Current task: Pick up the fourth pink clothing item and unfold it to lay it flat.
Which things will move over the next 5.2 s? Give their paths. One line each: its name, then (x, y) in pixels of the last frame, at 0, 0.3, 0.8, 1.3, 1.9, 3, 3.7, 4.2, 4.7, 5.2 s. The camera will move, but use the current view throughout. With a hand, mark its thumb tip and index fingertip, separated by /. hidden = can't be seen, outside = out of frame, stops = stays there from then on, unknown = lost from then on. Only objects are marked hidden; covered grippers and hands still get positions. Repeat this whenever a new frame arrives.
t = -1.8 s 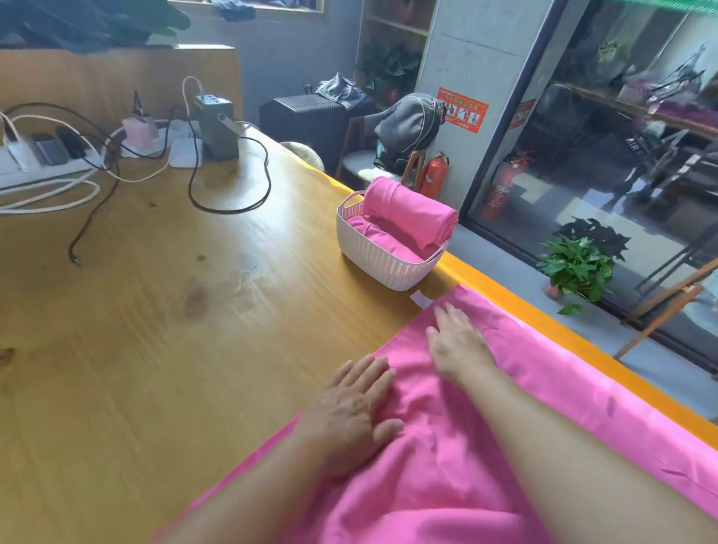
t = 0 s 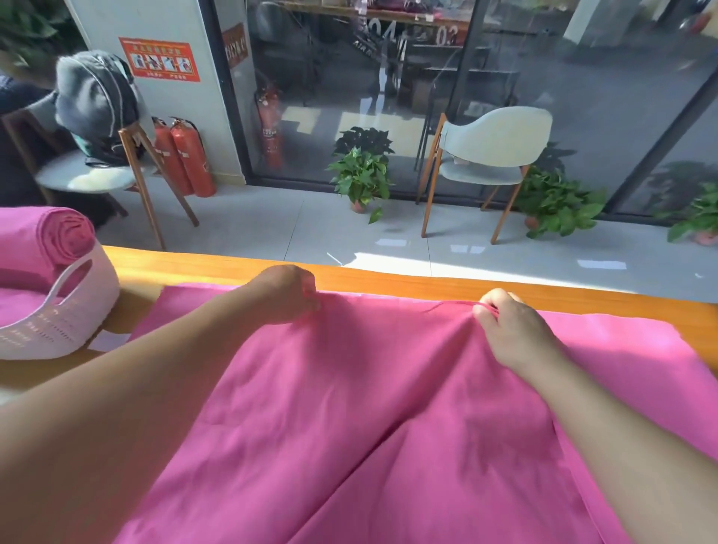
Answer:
large pink fabric garment: (409, 437) (397, 423) (386, 415) (385, 415) (398, 416) (387, 419) (416, 436) (476, 464) (516, 463) (507, 440)
left hand: (313, 301)/(307, 302) (307, 284)/(300, 288) (246, 275)/(242, 287) (252, 276)/(235, 283) (272, 288)/(246, 268) (237, 283)/(205, 268) (436, 340)/(439, 322) (510, 386)/(488, 368) (555, 367)/(522, 333) (563, 352)/(514, 311)
right hand: (477, 305)/(478, 310) (468, 298)/(472, 309) (467, 294)/(471, 306) (468, 296)/(472, 309) (468, 295)/(473, 308) (333, 326)/(347, 291) (546, 402)/(572, 377) (639, 369)/(623, 383) (695, 389)/(684, 395) (658, 357)/(657, 342)

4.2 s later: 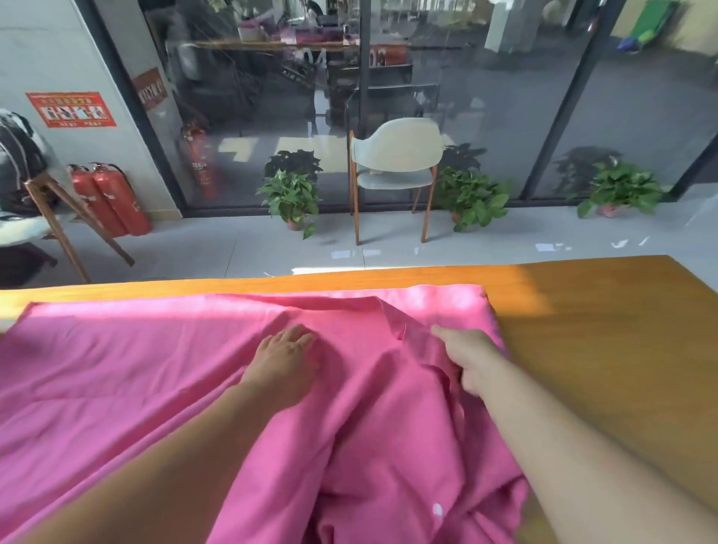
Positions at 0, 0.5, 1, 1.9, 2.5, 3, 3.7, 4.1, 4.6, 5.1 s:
large pink fabric garment: (292, 426) (321, 419) (324, 403) (317, 387) (388, 392) (392, 390) (394, 380) (386, 384) (380, 392) (388, 408)
left hand: (316, 356)/(315, 346) (362, 335)/(345, 313) (371, 322)/(343, 295) (418, 310)/(401, 298) (476, 272)/(469, 279) (484, 275)/(466, 282) (478, 275)/(485, 273) (489, 270)/(490, 268) (481, 253)/(477, 252) (469, 263)/(469, 265)
right hand: (423, 325)/(426, 340) (464, 334)/(462, 340) (446, 314)/(456, 302) (484, 289)/(489, 296) (493, 286)/(494, 291) (492, 288)/(495, 294) (501, 274)/(493, 289) (501, 271)/(498, 294) (466, 330)/(478, 327) (477, 360)/(471, 380)

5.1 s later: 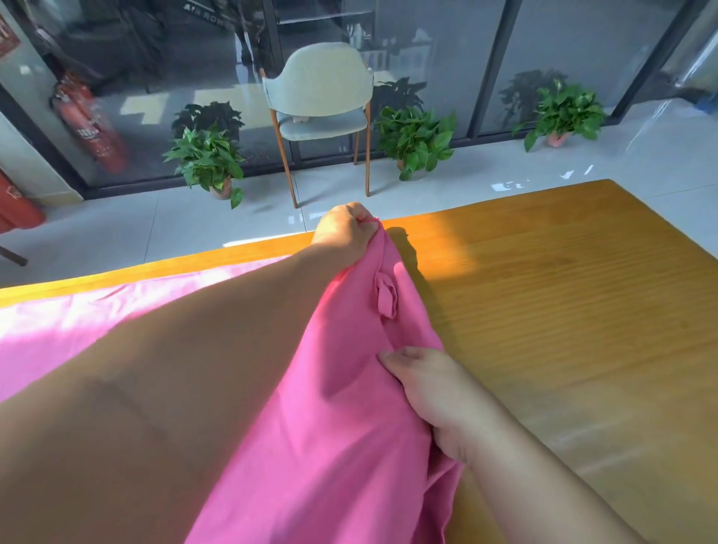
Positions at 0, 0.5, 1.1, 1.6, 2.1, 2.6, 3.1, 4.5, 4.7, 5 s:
large pink fabric garment: (264, 432) (275, 432) (294, 415) (224, 408) (115, 491) (81, 517) (91, 542) outside outside outside
left hand: (372, 218)/(375, 220) (373, 224)/(374, 227) (382, 224)/(378, 226) (356, 277)/(361, 265) (350, 402)/(350, 351) (381, 429)/(366, 355) (387, 432)/(367, 354) (397, 488)/(363, 397) (451, 522)/(422, 423) outside/(425, 447)
right hand: (374, 351)/(369, 378) (421, 352)/(428, 381) (441, 345)/(437, 375) (440, 349)/(439, 366) (404, 412)/(425, 388) (439, 468)/(403, 488) outside outside unknown

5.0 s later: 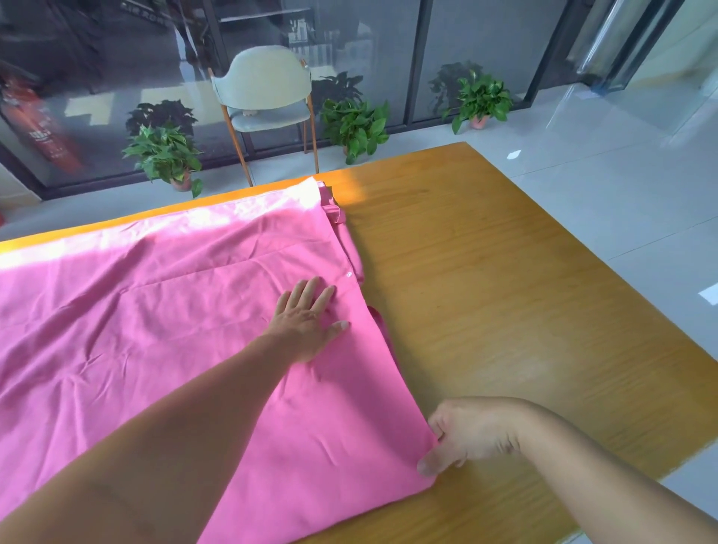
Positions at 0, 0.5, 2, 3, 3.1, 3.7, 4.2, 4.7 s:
large pink fabric garment: (174, 359) (178, 374) (197, 346) (211, 331) (205, 333) (200, 337) (204, 332) (199, 331)
left hand: (345, 319)/(331, 283) (386, 348)/(366, 319) (351, 332)/(342, 319) (390, 303)/(366, 317) (382, 307)/(370, 319) (366, 275)/(342, 262) (359, 269)/(353, 286) (357, 266)/(352, 275)
right hand: (413, 479)/(434, 463) (414, 475)/(444, 463) (342, 209)/(339, 211) (336, 229)/(334, 236) (341, 203)/(337, 205) (332, 194)/(329, 194) stops

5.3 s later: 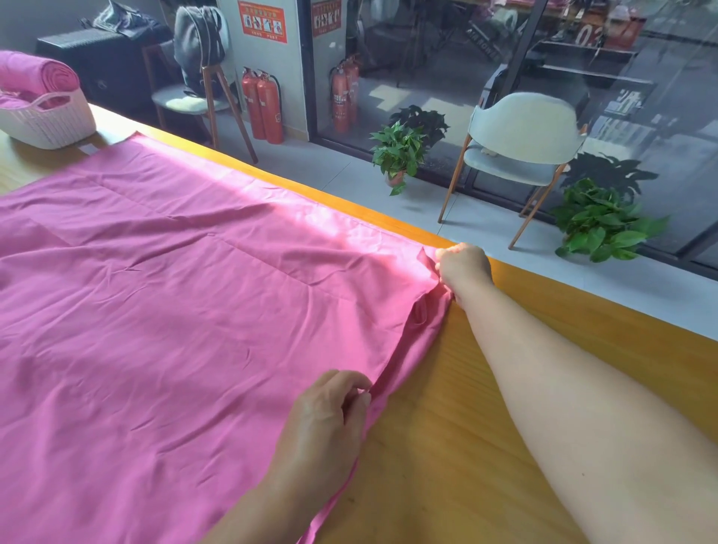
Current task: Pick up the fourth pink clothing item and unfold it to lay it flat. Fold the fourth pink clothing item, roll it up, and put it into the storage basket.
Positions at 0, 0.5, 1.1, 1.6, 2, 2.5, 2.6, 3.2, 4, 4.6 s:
large pink fabric garment: (185, 308) (186, 307) (200, 308) (188, 317) (147, 345) (143, 326) (143, 322) (126, 322) (56, 361) outside
left hand: (363, 394)/(375, 391) (362, 375)/(375, 377) (384, 415)/(397, 396) (334, 432)/(345, 412) (250, 495)/(269, 488) (36, 537)/(60, 520) (19, 540)/(48, 523) outside outside outside
right hand: (439, 253)/(437, 268) (438, 242)/(440, 258) (471, 260)/(465, 264) (415, 322)/(416, 330) (349, 460)/(363, 487) outside outside outside outside outside

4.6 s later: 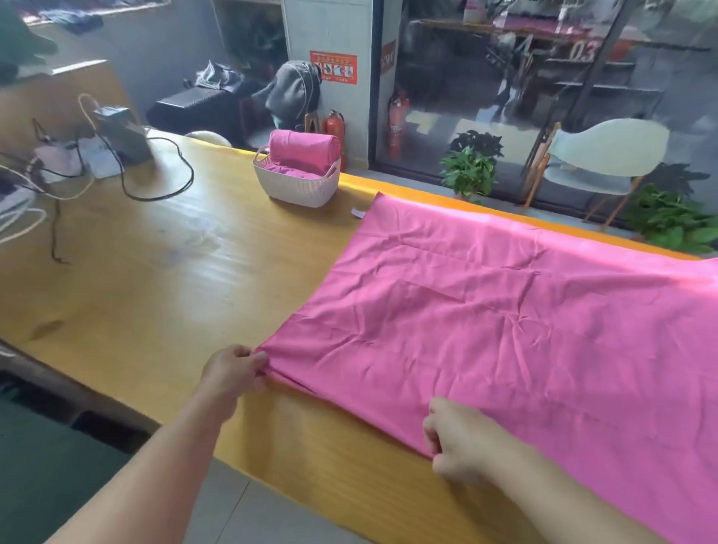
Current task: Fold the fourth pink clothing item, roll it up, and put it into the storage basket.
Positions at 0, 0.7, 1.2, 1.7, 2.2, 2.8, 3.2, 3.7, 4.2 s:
large pink fabric garment: (522, 337) (517, 340) (529, 336) (513, 299) (504, 290) (496, 286) (494, 286) (497, 289) (500, 284)
left hand: (264, 362)/(261, 367) (352, 370)/(326, 336) (371, 327)/(364, 297) (439, 267)/(422, 245) (447, 244)/(437, 227) (392, 193)/(395, 186) (389, 192)/(392, 192) (435, 217)/(428, 206) (448, 228)/(436, 211)
right hand: (441, 451)/(440, 452) (417, 402)/(415, 399) (475, 351)/(473, 333) (468, 295)/(478, 294) (467, 258)/(476, 258) (471, 248)/(476, 255) (470, 259)/(478, 260) (469, 260)/(478, 258) (468, 257)/(476, 253)

